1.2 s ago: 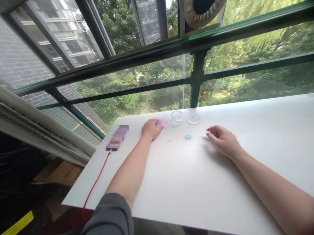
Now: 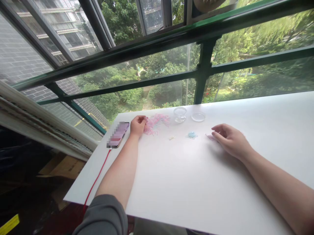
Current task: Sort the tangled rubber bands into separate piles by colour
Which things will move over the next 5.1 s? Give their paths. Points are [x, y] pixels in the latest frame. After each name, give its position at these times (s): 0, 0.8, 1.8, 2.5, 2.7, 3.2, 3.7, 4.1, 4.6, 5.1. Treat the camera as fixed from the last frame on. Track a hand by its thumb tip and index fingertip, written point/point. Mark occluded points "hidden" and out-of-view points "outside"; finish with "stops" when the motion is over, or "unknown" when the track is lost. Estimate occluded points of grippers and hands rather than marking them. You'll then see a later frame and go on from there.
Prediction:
bunch of mixed-colour rubber bands: [150, 129] [152, 126] [150, 124] [195, 160] [195, 162] [199, 162] stops
blue rubber band: hidden hidden hidden hidden hidden hidden hidden hidden [199, 153] [189, 145]
left hand: [146, 120]/[146, 117] [154, 128]/[155, 120] [150, 122]/[153, 123] [202, 167]/[203, 159] [186, 150]/[190, 146] [196, 166]/[199, 155] [191, 154]/[193, 150] [191, 155]/[193, 148] [198, 154]/[198, 155] [188, 148]/[189, 147]
right hand: [213, 134]/[212, 131] [213, 133]/[212, 131] [213, 133]/[213, 131] [213, 149]/[208, 149] [209, 155]/[203, 153] [205, 156]/[205, 157] [211, 154]/[208, 154] [209, 152]/[208, 152] [208, 151]/[206, 150] [202, 143]/[200, 143]

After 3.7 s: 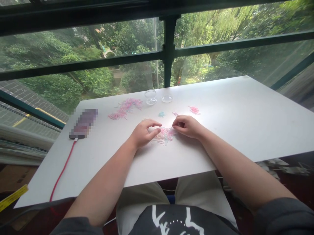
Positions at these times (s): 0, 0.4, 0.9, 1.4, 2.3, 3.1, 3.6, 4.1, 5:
blue rubber band: hidden hidden [167, 129] [158, 124] [159, 117] hidden hidden hidden hidden
left hand: [160, 130]/[162, 127] [160, 131]/[162, 125] [166, 130]/[167, 131] [158, 126]/[159, 125] [158, 117]/[157, 116] [149, 133]/[157, 126] [153, 128]/[154, 121] [154, 124]/[150, 117] [157, 120]/[153, 115]
right hand: [176, 128]/[174, 128] [174, 126]/[174, 127] [173, 126]/[172, 125] [169, 120]/[167, 121] [174, 127]/[172, 128] [168, 121]/[164, 122] [175, 116]/[174, 117] [181, 112]/[179, 115] [165, 127]/[164, 126]

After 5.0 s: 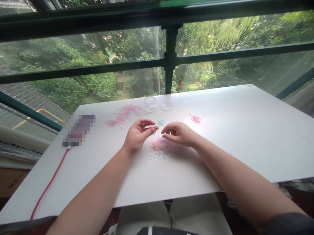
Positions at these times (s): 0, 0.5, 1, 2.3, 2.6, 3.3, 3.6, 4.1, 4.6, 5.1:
yellow rubber band: hidden hidden hidden hidden [163, 139] [141, 126] stops
left hand: [156, 129]/[152, 124] [158, 130]/[152, 124] [150, 130]/[150, 123] [156, 136]/[156, 132] [161, 141]/[164, 141] [138, 127]/[140, 125] [141, 129]/[141, 124] [147, 125]/[143, 122] [150, 159]/[148, 155] [148, 154]/[149, 155]
right hand: [165, 137]/[163, 136] [158, 134]/[160, 134] [162, 133]/[162, 135] [178, 137]/[175, 139] [169, 140]/[167, 142] [171, 134]/[167, 136] [171, 134]/[167, 136] [170, 137]/[168, 138] [171, 137]/[166, 137] [166, 138]/[164, 139]

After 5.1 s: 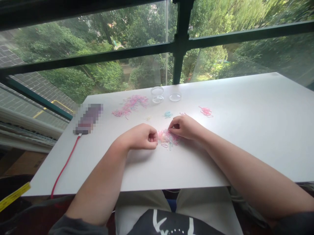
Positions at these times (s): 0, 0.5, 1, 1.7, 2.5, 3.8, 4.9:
left hand: [154, 145]/[154, 146] [164, 117]/[164, 118] [169, 130]/[172, 125] [168, 132]/[169, 131] [165, 127]/[168, 128] [166, 130]/[168, 129] [166, 130]/[168, 131]
right hand: [172, 130]/[170, 131] [173, 129]/[172, 131] [174, 127]/[172, 128] [174, 115]/[173, 116] [185, 142]/[190, 140] [178, 142]/[178, 144] [174, 143]/[171, 148]

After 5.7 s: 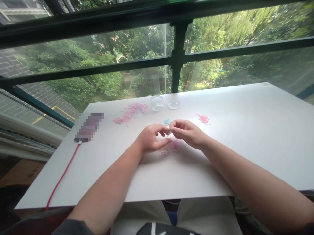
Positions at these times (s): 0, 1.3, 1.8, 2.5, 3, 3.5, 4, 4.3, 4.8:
blue rubber band: [170, 129] [170, 128] [172, 123] hidden hidden hidden hidden hidden hidden
left hand: [170, 140]/[170, 134] [170, 135]/[169, 130] [160, 127]/[161, 128] [162, 135]/[164, 135] [165, 145]/[167, 147] [164, 145]/[167, 147] [165, 145]/[167, 147] [162, 138]/[165, 140] [161, 132]/[166, 131]
right hand: [171, 129]/[172, 133] [172, 126]/[173, 129] [174, 124]/[174, 125] [175, 131]/[171, 131] [172, 137]/[169, 139] [173, 136]/[171, 138] [172, 129]/[170, 130] [174, 124]/[171, 122] [166, 126]/[164, 121]

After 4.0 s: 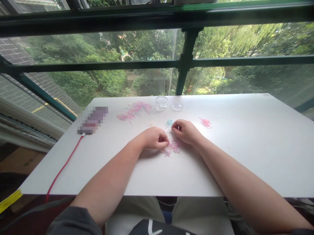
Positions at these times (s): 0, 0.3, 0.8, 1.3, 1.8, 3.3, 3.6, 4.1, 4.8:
left hand: [166, 144]/[168, 147] [164, 137]/[166, 139] [163, 131]/[168, 131] [161, 133]/[164, 135] [166, 145]/[167, 142] [157, 143]/[165, 140] [156, 141]/[162, 140] [155, 143]/[160, 143] [156, 144]/[160, 145]
right hand: [174, 129]/[172, 130] [177, 124]/[174, 123] [168, 127]/[167, 121] [182, 122]/[176, 120] [182, 147]/[175, 139] [172, 144]/[170, 145] [177, 141]/[171, 139] [164, 148]/[168, 146] [168, 141]/[169, 144]

